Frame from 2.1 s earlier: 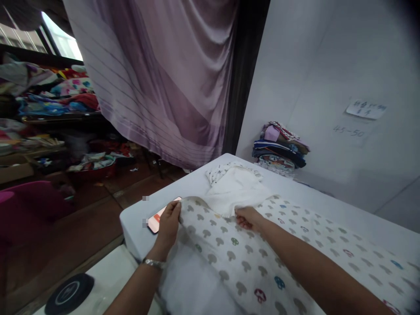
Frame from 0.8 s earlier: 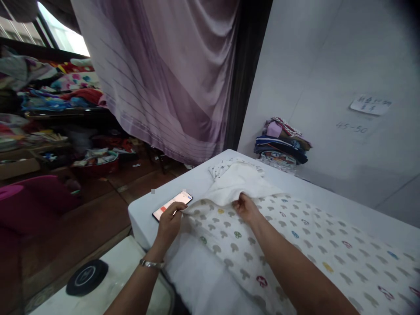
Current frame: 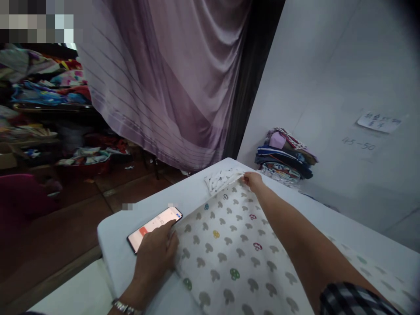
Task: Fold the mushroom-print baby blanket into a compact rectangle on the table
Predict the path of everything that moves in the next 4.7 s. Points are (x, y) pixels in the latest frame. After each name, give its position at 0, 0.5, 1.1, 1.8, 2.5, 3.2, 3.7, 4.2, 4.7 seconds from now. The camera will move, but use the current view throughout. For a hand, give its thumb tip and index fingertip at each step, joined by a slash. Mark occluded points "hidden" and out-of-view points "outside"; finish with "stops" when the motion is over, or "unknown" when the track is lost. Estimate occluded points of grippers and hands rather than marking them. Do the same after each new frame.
white mushroom-print baby blanket: (262, 258) (253, 246) (255, 247) (312, 299) (318, 313) (310, 305) (315, 300) (312, 296) (297, 274)
left hand: (173, 235)/(176, 224) (176, 235)/(177, 223) (174, 235)/(176, 224) (253, 209)/(252, 212) (256, 199)/(256, 197) (243, 173)/(238, 174) (241, 168)/(236, 168) (243, 168)/(237, 167) (243, 161)/(239, 159)
right hand: (242, 174)/(246, 172) (239, 179)/(239, 173) (246, 174)/(244, 175) (260, 198)/(260, 205) (263, 209)/(258, 208) (303, 215)/(295, 211) (301, 228)/(293, 224) (299, 217)/(294, 217) (316, 210)/(309, 208)

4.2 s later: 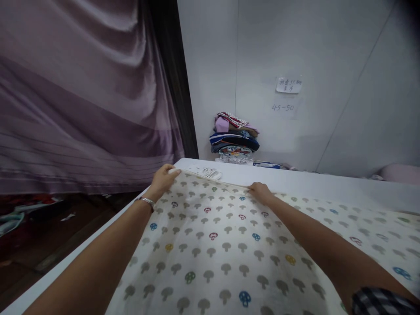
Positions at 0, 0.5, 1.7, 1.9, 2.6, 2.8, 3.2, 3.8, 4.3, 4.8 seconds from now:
white mushroom-print baby blanket: (266, 254) (250, 244) (254, 254) (257, 242) (263, 241) (267, 244) (272, 248) (272, 241) (275, 241) (285, 240)
left hand: (180, 170)/(176, 172) (177, 163)/(176, 163) unknown
right hand: (251, 190)/(248, 191) (257, 180)/(254, 180) (262, 174)/(263, 175) (255, 179)/(255, 181) (249, 183)/(249, 184) (252, 184)/(251, 181) (338, 201)/(331, 198) (330, 199)/(326, 199) (333, 200)/(329, 201) (327, 193)/(324, 193)

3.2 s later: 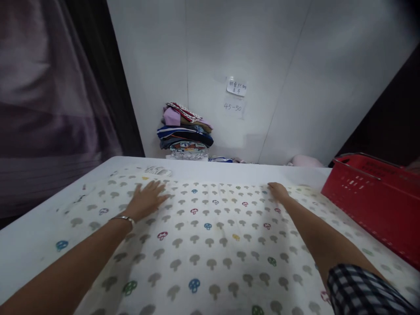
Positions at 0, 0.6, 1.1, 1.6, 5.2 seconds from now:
white mushroom-print baby blanket: (223, 241) (223, 234) (225, 233) (234, 229) (234, 238)
left hand: (167, 196)/(166, 187) (216, 185)/(217, 186) (216, 184)/(217, 185) (216, 180)/(215, 182) outside

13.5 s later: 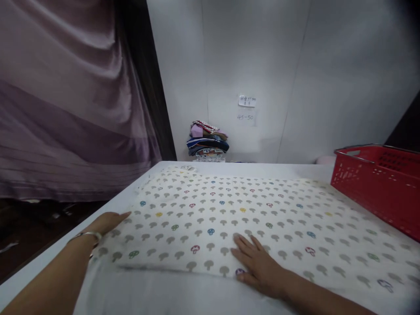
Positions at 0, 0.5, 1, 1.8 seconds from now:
white mushroom-print baby blanket: (240, 219) (248, 219) (262, 219) (250, 215)
right hand: (239, 281)/(229, 250) (216, 279)/(210, 245) (199, 207)/(192, 213) (197, 239)/(191, 222)

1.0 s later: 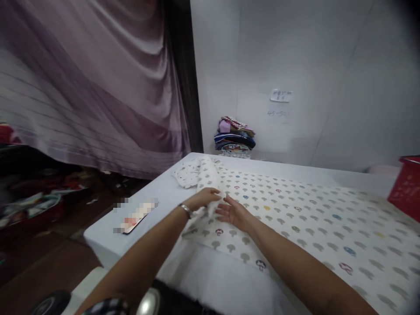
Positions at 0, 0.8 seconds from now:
white mushroom-print baby blanket: (289, 219) (275, 213)
left hand: (222, 197)/(221, 194) (224, 174)/(224, 174)
right hand: (226, 194)/(219, 199) (222, 222)/(217, 207)

